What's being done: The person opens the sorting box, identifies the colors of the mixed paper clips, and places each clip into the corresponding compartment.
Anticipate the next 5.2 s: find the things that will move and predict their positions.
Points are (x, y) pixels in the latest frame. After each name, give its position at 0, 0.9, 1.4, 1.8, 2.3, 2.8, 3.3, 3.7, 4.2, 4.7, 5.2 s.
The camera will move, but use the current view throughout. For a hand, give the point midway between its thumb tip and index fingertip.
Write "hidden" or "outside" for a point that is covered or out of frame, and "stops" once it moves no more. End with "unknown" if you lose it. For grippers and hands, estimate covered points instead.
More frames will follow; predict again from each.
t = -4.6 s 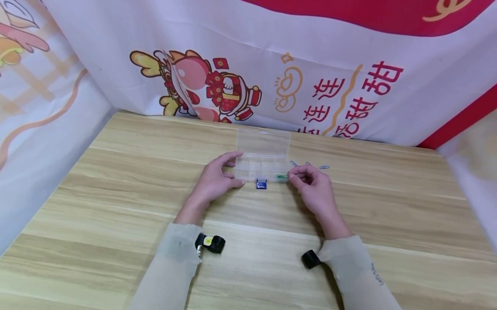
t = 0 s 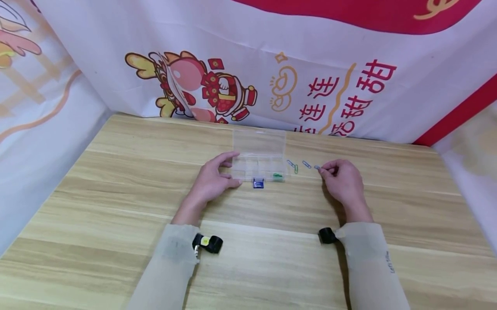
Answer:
blue paper clip: (318, 168) (310, 158) (282, 160) (281, 162) (279, 165) stops
right hand: (318, 170) (311, 160) (284, 161) (282, 162) (281, 162) (280, 163) (281, 162) (281, 162) (310, 153) (309, 162) (307, 164)

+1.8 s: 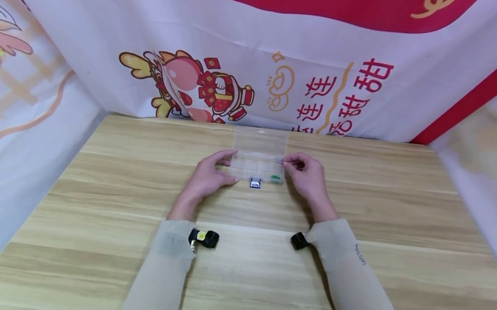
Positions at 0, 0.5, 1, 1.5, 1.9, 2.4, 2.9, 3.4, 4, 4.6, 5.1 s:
right hand: (280, 162) (278, 162) (278, 163) (278, 163) (279, 162) (308, 153) (307, 162) stops

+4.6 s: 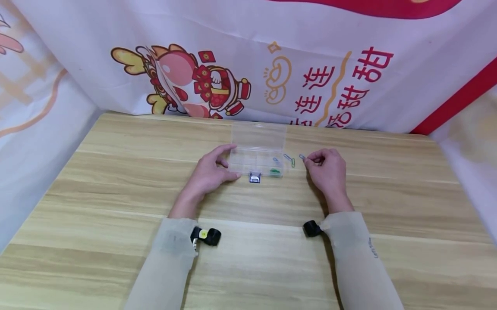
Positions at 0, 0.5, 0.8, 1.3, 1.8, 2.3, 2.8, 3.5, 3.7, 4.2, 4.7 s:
blue paper clip: (302, 158) (302, 157) (301, 155) (305, 150) (301, 149) (285, 153) (278, 157) (277, 161) (277, 161) hidden hidden
right hand: (304, 158) (303, 158) (302, 157) (305, 152) (302, 149) (285, 152) (279, 155) (279, 155) (279, 156) (299, 147) (302, 152)

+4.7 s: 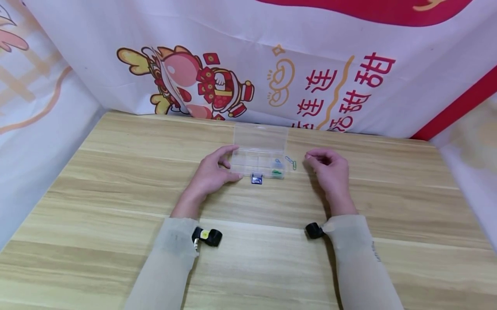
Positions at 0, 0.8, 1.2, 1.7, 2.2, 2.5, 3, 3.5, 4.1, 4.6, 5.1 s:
green paper clip: (294, 164) (295, 163) (294, 164) (296, 156) (292, 157) (290, 158) (289, 159) (281, 164) (278, 169) hidden hidden
right hand: (303, 154) (295, 165) (295, 165) (296, 158) (293, 158) (290, 158) (288, 160) (281, 163) (280, 164) (297, 154) (295, 158)

